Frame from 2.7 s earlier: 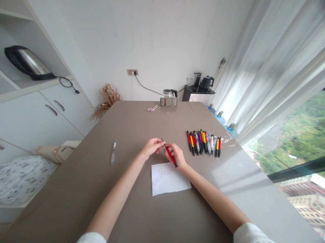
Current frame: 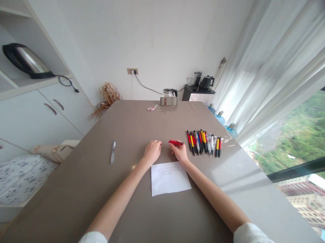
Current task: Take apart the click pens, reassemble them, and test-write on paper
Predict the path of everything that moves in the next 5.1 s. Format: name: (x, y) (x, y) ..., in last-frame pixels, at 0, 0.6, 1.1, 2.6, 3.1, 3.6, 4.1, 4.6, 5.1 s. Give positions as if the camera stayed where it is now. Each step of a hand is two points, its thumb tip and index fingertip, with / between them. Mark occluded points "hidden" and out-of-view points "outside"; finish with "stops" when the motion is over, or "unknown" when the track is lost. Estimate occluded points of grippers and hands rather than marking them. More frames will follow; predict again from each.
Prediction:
red pen barrel: (176, 143) (177, 142) (171, 144) (170, 144) (173, 143) (175, 143) (172, 144) (175, 147) (165, 148)
black pen top with clip: (181, 144) (182, 142) hidden (165, 143) (165, 146) (166, 151) (164, 150) stops
left hand: (161, 146)/(163, 145) (161, 145)/(160, 146) (163, 138)/(167, 143) (165, 139)/(164, 141) (165, 144)/(165, 144) (166, 145)/(165, 147) (165, 143)/(165, 144) (144, 131)/(146, 129) (165, 149)/(169, 147)
right hand: (171, 144)/(171, 141) (174, 142)/(171, 141) (172, 147)/(169, 142) (170, 145)/(168, 146) (175, 141)/(172, 138) (176, 140)/(173, 142) (173, 145)/(174, 146) (177, 151)/(180, 152) (169, 147)/(169, 149)

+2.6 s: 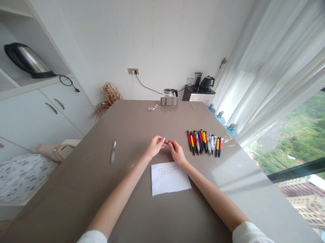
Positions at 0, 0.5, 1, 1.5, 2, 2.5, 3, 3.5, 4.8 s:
red pen barrel: (170, 144) (173, 143) (175, 143) (172, 144) (175, 146) (166, 147) (160, 139) (157, 138) (157, 142)
black pen top with clip: (166, 142) (165, 146) (167, 150) (165, 150) stops
small white click plunger: hidden hidden (171, 153) (171, 153) (171, 153) (171, 153) (171, 153) (171, 152) (164, 141)
left hand: (165, 138)/(165, 140) (166, 143)/(166, 144) (166, 144)/(166, 146) (165, 143)/(165, 144) (145, 131)/(147, 129) (166, 149)/(169, 146) (159, 143)/(162, 140) (156, 143)/(158, 140) (161, 142)/(159, 149)
right hand: (171, 144)/(168, 145) (175, 141)/(173, 138) (176, 139)/(174, 141) (173, 145)/(174, 146) (177, 150)/(180, 152) (170, 146)/(170, 148) (170, 152)/(173, 150) (173, 151)/(174, 152) (169, 142)/(166, 141)

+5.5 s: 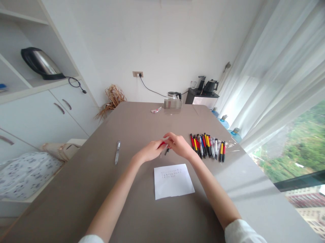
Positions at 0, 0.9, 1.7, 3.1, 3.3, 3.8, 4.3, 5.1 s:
red pen barrel: (162, 144) (156, 137) (161, 142) hidden hidden (162, 143) (154, 139) (151, 138)
thin ink refill: (160, 155) (160, 155) hidden (163, 146) (166, 146) (173, 128) (162, 128) (148, 126)
tiny white click cam: hidden (163, 149) (163, 139) hidden hidden hidden hidden hidden
left hand: (166, 144)/(166, 148) (159, 136)/(162, 140) (164, 144)/(165, 147) (159, 135)/(160, 142) (160, 136)/(161, 144) (165, 144)/(166, 146) (159, 139)/(159, 143) (154, 133)/(156, 137)
right hand: (169, 141)/(165, 140) (165, 148)/(165, 149) (167, 140)/(163, 141) (169, 155)/(168, 154) (169, 154)/(169, 153) (169, 138)/(168, 138) (164, 139)/(161, 138) (158, 149)/(158, 147)

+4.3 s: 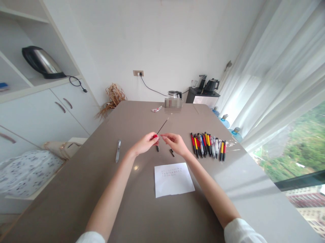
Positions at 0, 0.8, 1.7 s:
red pen barrel: (154, 138) (151, 137) (162, 141)
thin ink refill: (162, 126) (152, 124) (167, 135)
black pen grip section: (157, 148) (156, 145) (177, 125)
left hand: (159, 138)/(159, 142) (155, 131)/(157, 136) (166, 143)/(165, 148)
right hand: (165, 138)/(162, 137) (159, 148)/(158, 146) (175, 129)/(173, 128)

